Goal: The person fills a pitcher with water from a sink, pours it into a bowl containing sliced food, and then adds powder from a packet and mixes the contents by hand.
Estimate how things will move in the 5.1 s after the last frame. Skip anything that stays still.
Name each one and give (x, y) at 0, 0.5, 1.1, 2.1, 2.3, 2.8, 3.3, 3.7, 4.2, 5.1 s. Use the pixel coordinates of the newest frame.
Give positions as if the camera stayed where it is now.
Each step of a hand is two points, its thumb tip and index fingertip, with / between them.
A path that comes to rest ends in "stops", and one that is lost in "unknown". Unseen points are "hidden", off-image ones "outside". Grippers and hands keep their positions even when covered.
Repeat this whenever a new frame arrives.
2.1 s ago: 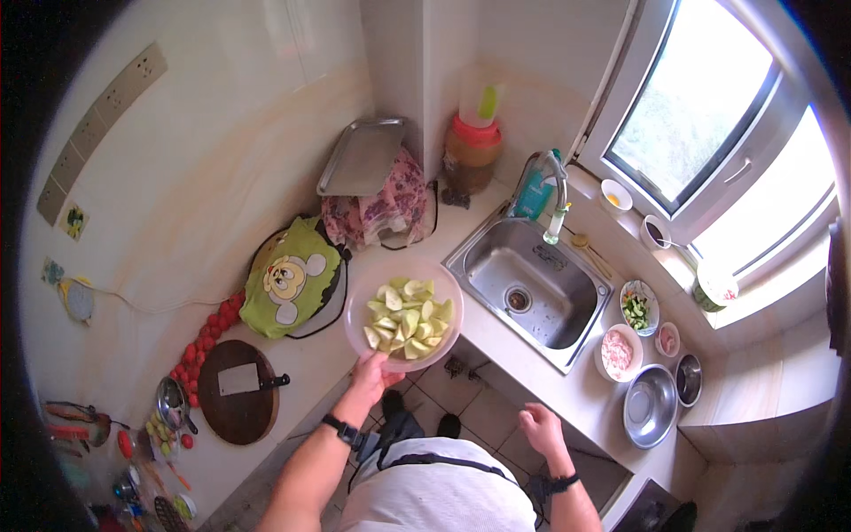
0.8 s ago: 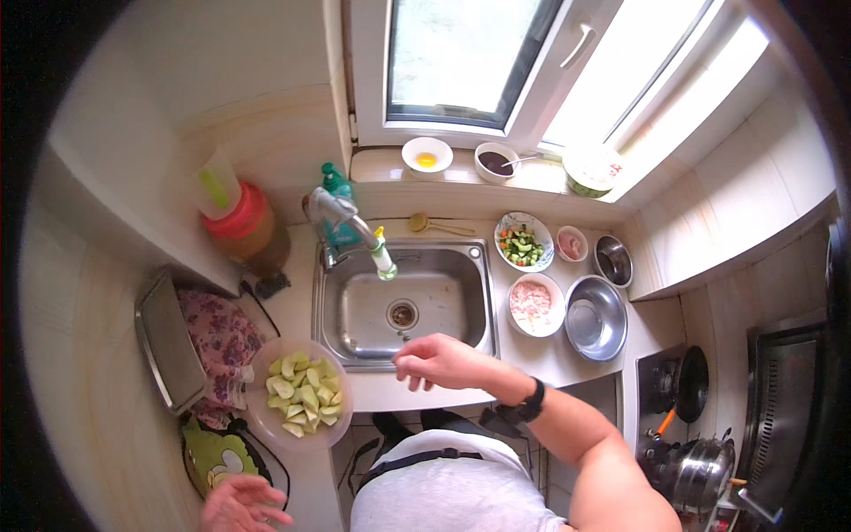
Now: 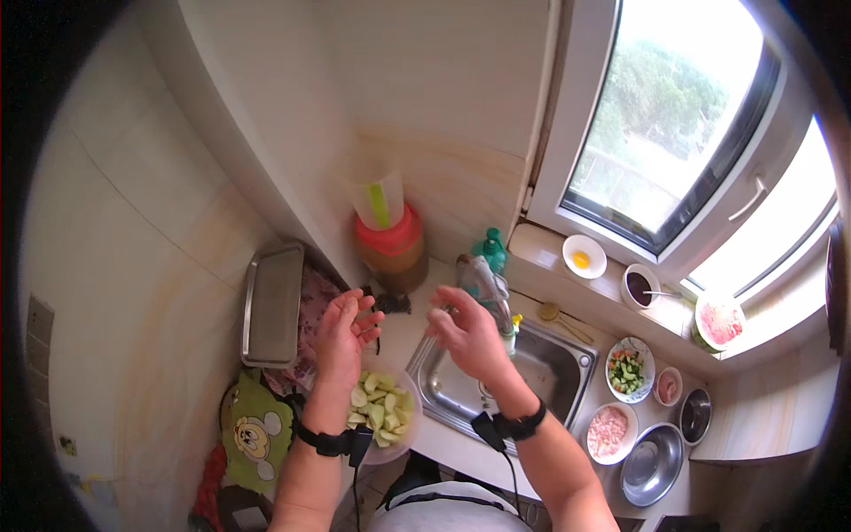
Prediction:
clear pitcher with green handle: (378, 201) (380, 195) (506, 397) (503, 382) (502, 384) (506, 385) (505, 386) (505, 389) (508, 393) (397, 444)
left hand: (349, 298)/(360, 294) (321, 315)/(336, 316) (437, 329)/(441, 312) (460, 341)/(471, 328) (459, 343)/(471, 328) unknown
right hand: (434, 313)/(437, 297) (377, 216)/(391, 216) (520, 432)/(519, 436) (514, 416)/(514, 419) (515, 416)/(514, 418) (516, 415)/(516, 419) (517, 416)/(517, 419) (516, 417)/(515, 421) (519, 430)/(519, 429) (430, 496)/(428, 492)

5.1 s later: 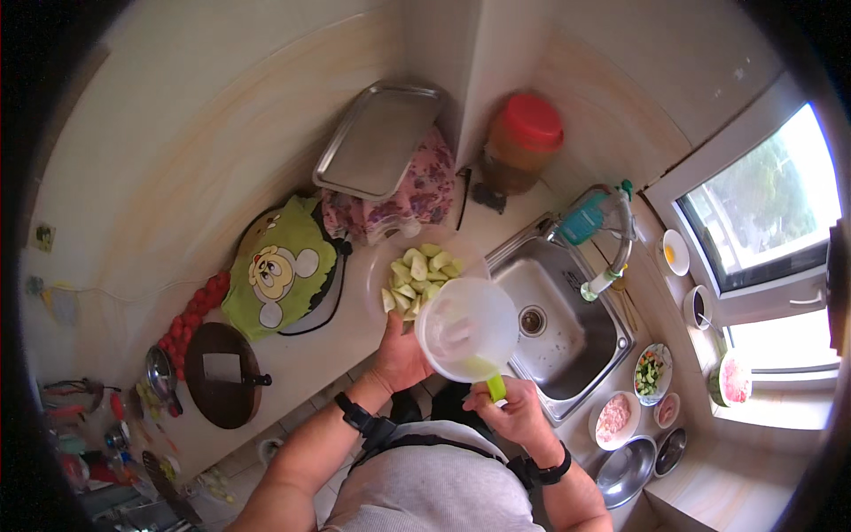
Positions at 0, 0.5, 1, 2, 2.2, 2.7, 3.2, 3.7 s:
pink plastic bowl of sliced vegetables: (423, 279) (423, 279) (423, 279) (424, 288) (403, 292) (381, 295) stops
clear pitcher with green handle: (467, 330) (383, 347) (370, 358) (343, 355) (337, 358) (318, 355) (252, 313) (244, 274)
left hand: (389, 303)/(454, 302) (336, 322)/(380, 311) (323, 337)/(367, 329) (296, 348)/(328, 334) (295, 355)/(325, 342) (297, 354)/(327, 341) (271, 332)/(303, 319) (289, 357)/(318, 354)
right hand: (476, 402)/(475, 397) (374, 367)/(372, 357) (388, 289)/(387, 292) (447, 266)/(447, 251) (435, 276)/(430, 266) (323, 390)/(312, 322) (281, 338)/(256, 276) (263, 300)/(243, 244)

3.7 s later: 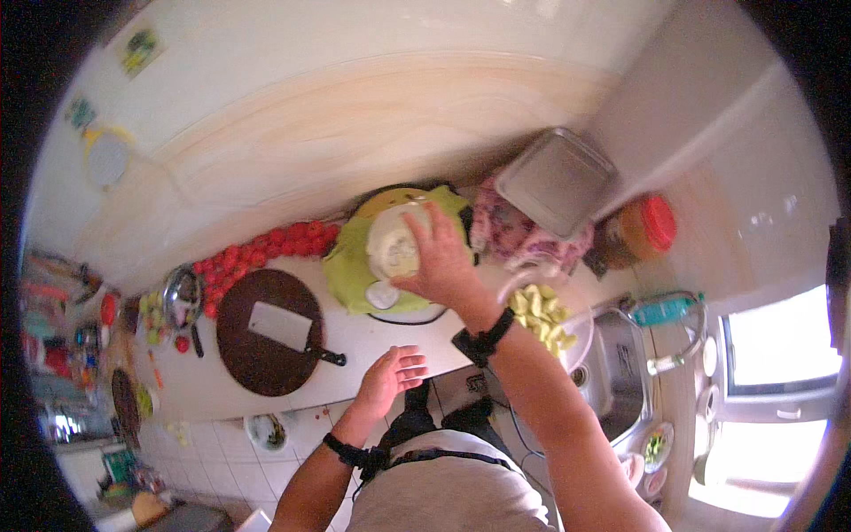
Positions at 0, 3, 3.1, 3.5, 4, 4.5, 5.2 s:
pink plastic bowl of sliced vegetables: (547, 319) (206, 487) (192, 435) (174, 392) stops
clear pitcher with green handle: (398, 243) (376, 264) stops
left hand: (392, 346)/(418, 352) (251, 500)/(241, 490) (225, 445)/(222, 436) (223, 402)/(225, 394) (230, 497)/(234, 494) outside outside
right hand: (400, 279)/(410, 212) (320, 438)/(324, 429) (349, 413)/(354, 406) (356, 381)/(365, 378) (225, 413)/(228, 413) (256, 433)/(254, 423) (252, 471)/(253, 458)

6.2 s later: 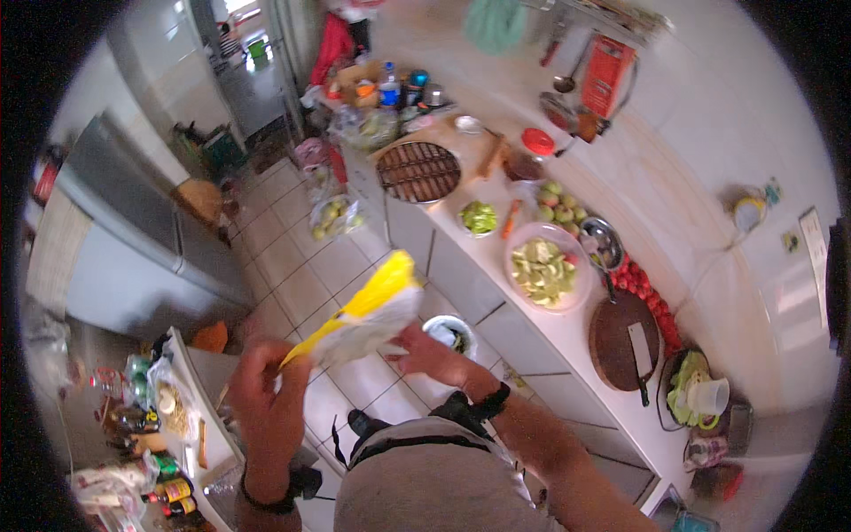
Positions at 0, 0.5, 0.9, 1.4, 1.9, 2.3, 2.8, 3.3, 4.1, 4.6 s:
yellow and white powder packet: (362, 317) (608, 281) (604, 287) (589, 273) (585, 258) (577, 251) (583, 264) (583, 272) (591, 300) (570, 279)
left hand: (300, 359)/(293, 361) (581, 260)/(576, 252) (570, 226)/(565, 226) (557, 243)/(557, 240) (561, 231)/(558, 227) (551, 225)/(549, 224) (558, 239)/(555, 237) (561, 245)/(558, 242) (557, 231)/(554, 235) (549, 236)/(546, 240)
right hand: (397, 367)/(389, 327) (600, 322)/(592, 301) (606, 320)/(607, 311) (594, 306)/(595, 301) (593, 292)/(599, 287) (589, 282)/(595, 279) (594, 296)/(602, 294) (594, 305)/(600, 302) (584, 321)/(579, 313) (566, 303)/(554, 294)

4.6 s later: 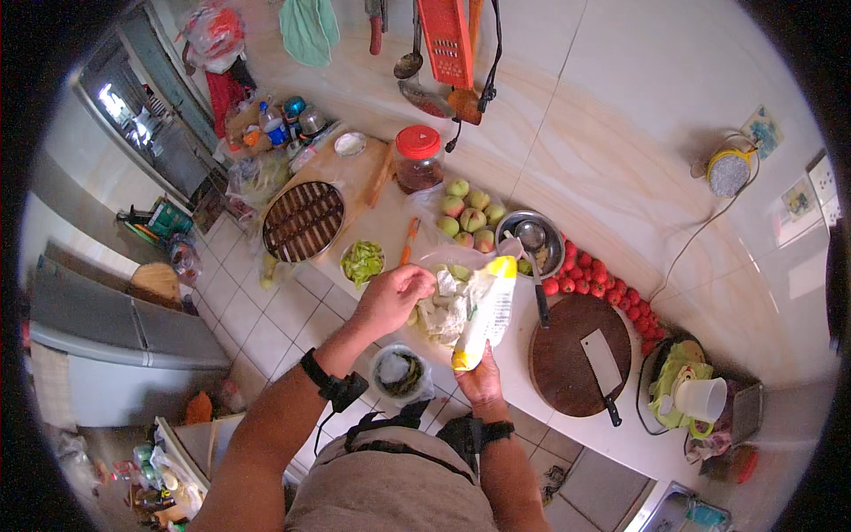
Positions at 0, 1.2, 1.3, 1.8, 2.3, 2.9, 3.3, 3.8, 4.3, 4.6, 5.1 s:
pink plastic bowl of sliced vegetables: (451, 301) (451, 301) (451, 301) (451, 301) (446, 311) (447, 313) (444, 314) (440, 314) (437, 313) (442, 314) (448, 313)
yellow and white powder packet: (485, 313) (543, 342) stops
left hand: (429, 281)/(431, 282) (530, 380)/(530, 367) (525, 387)/(529, 367) (406, 333)/(388, 319) (408, 343)/(396, 331) stops
right hand: (489, 339)/(473, 330) (557, 417)/(538, 415) (553, 417)/(533, 415) (434, 324)/(463, 292) (445, 317)/(456, 285) (442, 352)/(432, 332) (449, 314)/(463, 286) (454, 355)/(442, 331) (461, 323)/(453, 303) (424, 312)/(438, 295) (432, 366)/(427, 351)

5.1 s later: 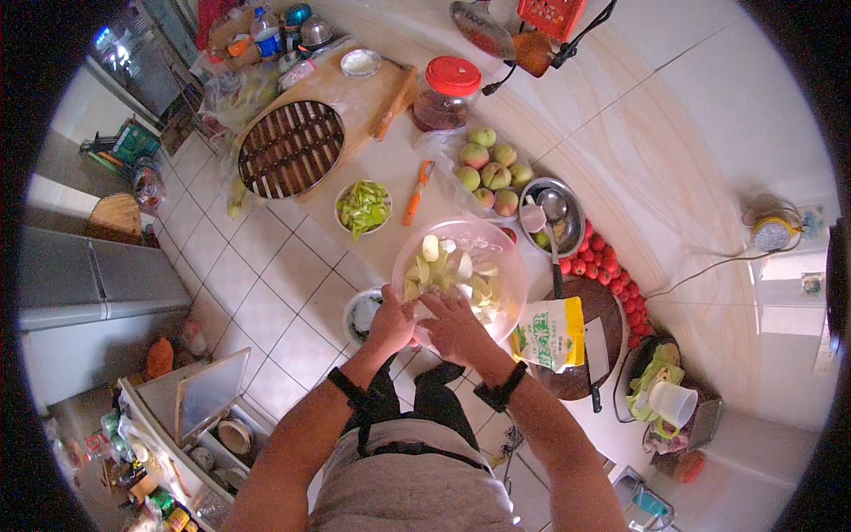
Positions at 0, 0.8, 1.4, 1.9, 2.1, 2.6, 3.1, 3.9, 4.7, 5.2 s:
left hand: (408, 304)/(396, 295) (413, 303)/(399, 294) (412, 305)/(401, 296) (416, 302)/(404, 295) (413, 302)/(401, 296) (415, 302)/(403, 296) (417, 302)/(403, 295) (418, 299)/(405, 292) (419, 295)/(409, 289) (422, 294)/(413, 292)
right hand: (430, 337)/(424, 318) (442, 308)/(444, 287) (472, 288)/(481, 264) (443, 296)/(451, 265) (461, 336)/(454, 307) (468, 289)/(485, 262) (454, 282)/(471, 268) (465, 309)/(458, 292) (460, 323)/(454, 298) (471, 308)/(470, 284)

